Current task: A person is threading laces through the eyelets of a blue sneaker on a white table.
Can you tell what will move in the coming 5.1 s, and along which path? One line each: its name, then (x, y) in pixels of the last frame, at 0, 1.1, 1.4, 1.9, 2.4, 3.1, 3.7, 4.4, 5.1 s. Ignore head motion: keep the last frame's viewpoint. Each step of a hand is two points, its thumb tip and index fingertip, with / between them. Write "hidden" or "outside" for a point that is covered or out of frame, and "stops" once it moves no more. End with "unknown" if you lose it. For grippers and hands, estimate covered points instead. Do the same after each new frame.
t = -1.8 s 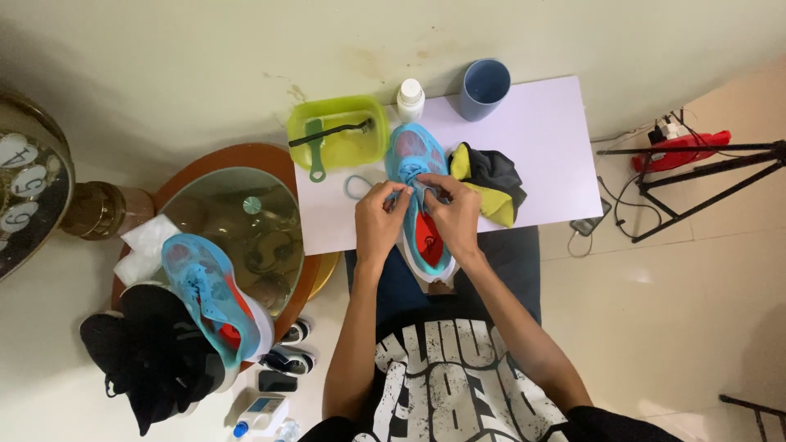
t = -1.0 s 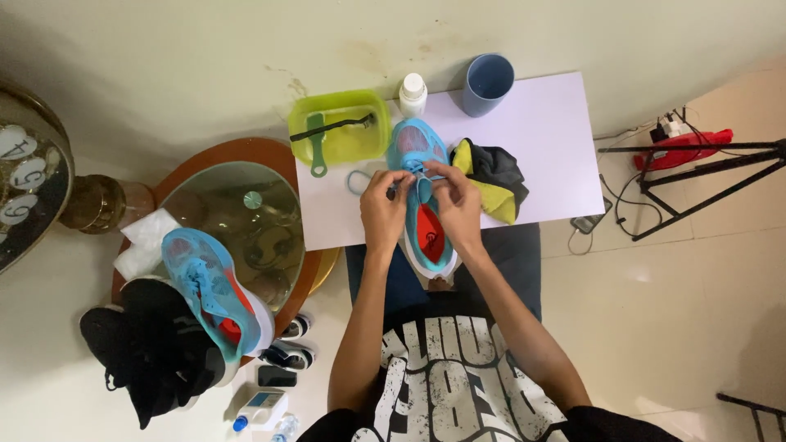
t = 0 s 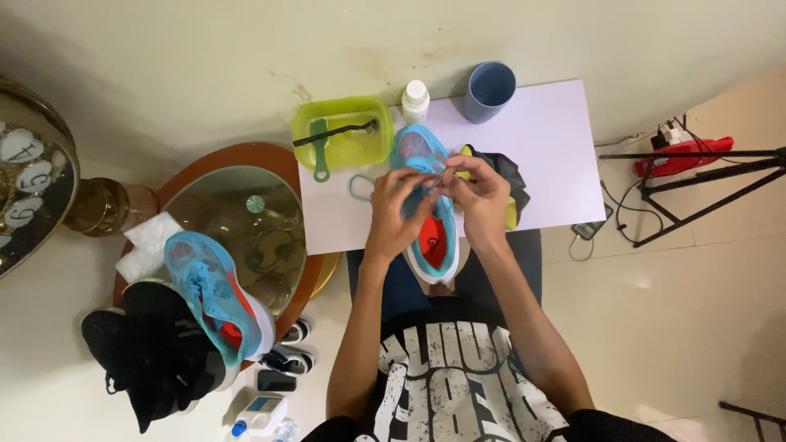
left hand: (433, 193)/(434, 179) (424, 212)/(422, 203) (416, 207)/(415, 205) (423, 213)/(415, 219) (414, 211)/(412, 216) (397, 220)/(398, 200) (407, 187)/(417, 189) (412, 198)/(415, 197) (414, 203)/(422, 204)
right hand: (448, 178)/(449, 161) (436, 200)/(436, 195) (444, 176)/(439, 181) (453, 184)/(466, 167) (484, 179)/(484, 180) (461, 212)/(434, 174) (432, 208)/(425, 182) (449, 138)/(440, 143) (477, 158)/(512, 118)

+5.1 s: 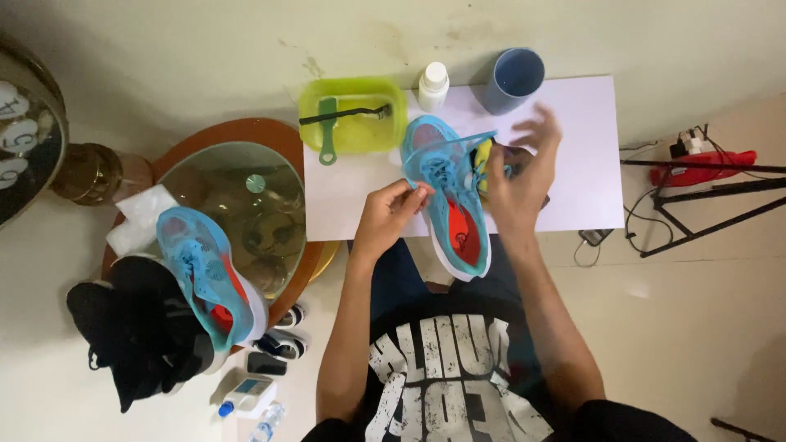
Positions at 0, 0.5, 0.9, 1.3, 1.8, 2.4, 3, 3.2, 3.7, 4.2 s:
light blue shoelace: (443, 166) (445, 171) (442, 175) (447, 178) (453, 174) (450, 173) (443, 176) (446, 189) (445, 183) (443, 178)
left hand: (424, 191)/(433, 193) (425, 189)/(434, 185) (431, 197)/(439, 193) (430, 196)/(446, 203) (433, 189)/(441, 209) (440, 196)/(437, 175) (435, 217)/(422, 171) (427, 210)/(413, 172) (432, 209)/(416, 169) (439, 220)/(422, 177)
right hand: (498, 148)/(543, 105) (455, 203)/(449, 193) (449, 209)/(443, 199) (453, 208)/(444, 200) (446, 205)/(447, 200) (444, 205)/(444, 200) (444, 202)/(446, 207) (476, 198)/(465, 207) (461, 194)/(466, 172) (466, 192)/(458, 186)

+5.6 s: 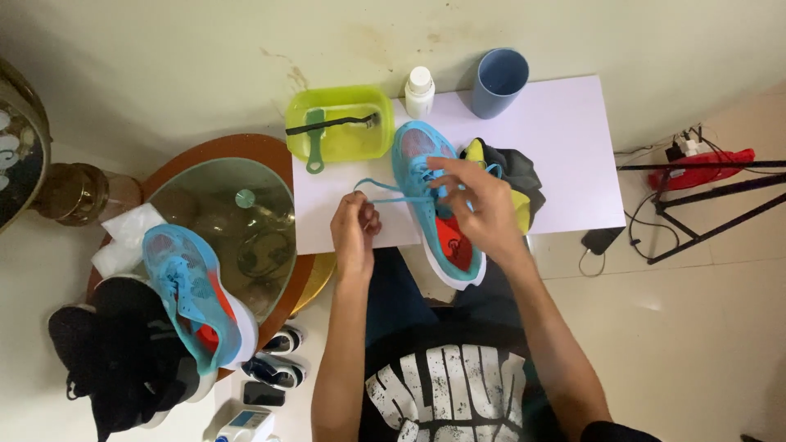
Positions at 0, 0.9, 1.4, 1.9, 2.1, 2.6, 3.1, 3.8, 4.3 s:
light blue shoelace: (411, 193) (432, 181) (432, 178) (457, 153) (454, 157) (436, 161) (437, 165) (432, 172) (435, 172)
left hand: (362, 197)/(364, 204) (450, 215)/(434, 198) (451, 211)/(441, 199) (449, 196)/(439, 195) (473, 200)/(465, 183) (448, 167)/(445, 174) (450, 188)/(442, 176) (444, 203)/(441, 198) (452, 199)/(448, 195)
right hand: (456, 189)/(429, 157) (458, 212)/(444, 172) (455, 200)/(442, 159) (492, 131)/(480, 94) (459, 149)/(446, 100) (453, 185)/(447, 157) (451, 179)/(450, 172) (455, 182)/(451, 169) (459, 177)/(455, 165)

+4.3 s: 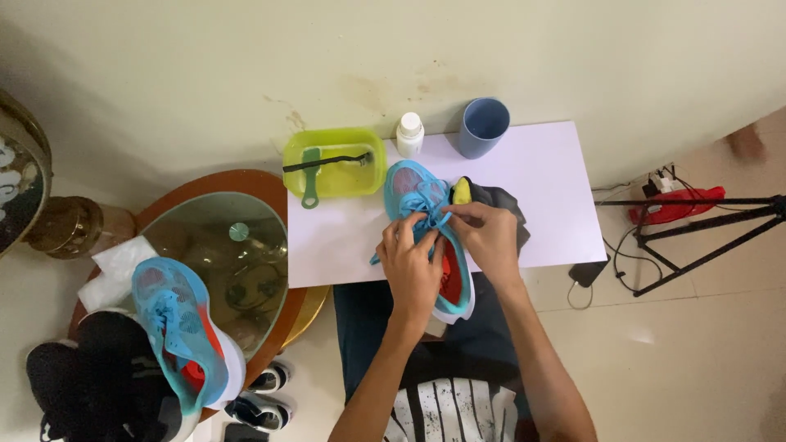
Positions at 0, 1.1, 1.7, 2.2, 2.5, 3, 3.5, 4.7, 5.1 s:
right hand: (448, 216)/(445, 205) (440, 221)/(437, 212) (442, 228)/(437, 219) (445, 224)/(440, 215) (450, 222)/(439, 216) (448, 226)/(439, 219) (450, 223)/(443, 216) (447, 246)/(445, 220) (450, 240)/(444, 224)

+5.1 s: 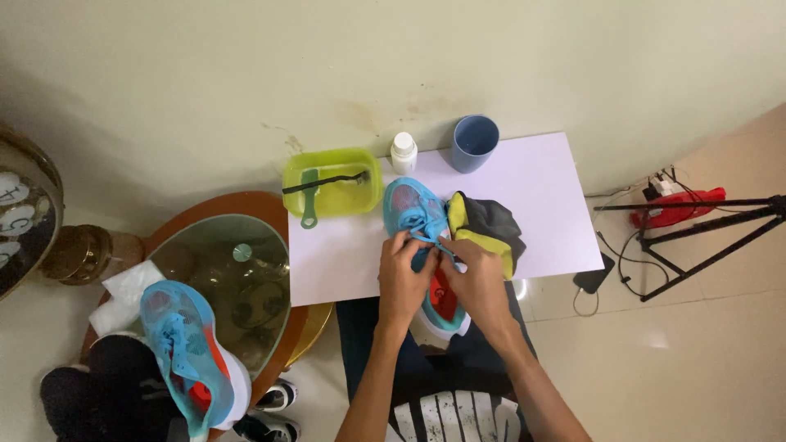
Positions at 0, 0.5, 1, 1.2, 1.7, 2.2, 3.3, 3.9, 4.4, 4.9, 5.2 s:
left hand: (435, 250)/(432, 251) (430, 250)/(427, 250) (390, 244)/(394, 240) (432, 257)/(429, 244) (414, 245)/(422, 251) (415, 243)/(418, 234) (427, 275)/(409, 217) (401, 260)/(377, 227) (391, 257)/(394, 252) (407, 248)/(420, 242) (406, 241)/(418, 238)
right hand: (445, 256)/(439, 240) (449, 248)/(444, 237) (449, 246)/(445, 236) (450, 246)/(445, 236) (452, 246)/(446, 237) (443, 248)/(439, 227) (437, 265)/(432, 214) (460, 256)/(464, 213) (439, 254)/(438, 239) (434, 273)/(432, 260) (432, 268)/(437, 261)

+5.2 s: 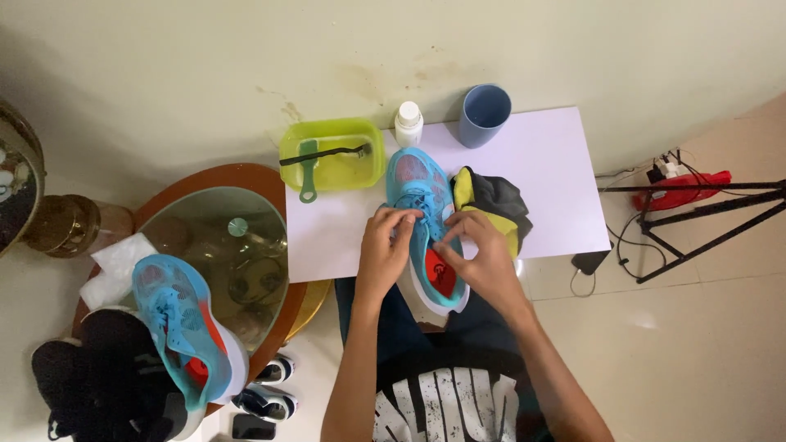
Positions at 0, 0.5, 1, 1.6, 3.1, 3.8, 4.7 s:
left hand: (410, 217)/(422, 215) (409, 209)/(424, 186) (416, 211)/(413, 205) (390, 201)/(394, 195) (442, 242)/(435, 237) (443, 240)/(435, 236) (435, 233)/(437, 236)
right hand: (437, 246)/(442, 238) (427, 201)/(423, 202) (474, 179)/(465, 185) (444, 226)/(437, 216) (448, 221)/(450, 209) (458, 225)/(458, 214) (455, 217)/(450, 209)

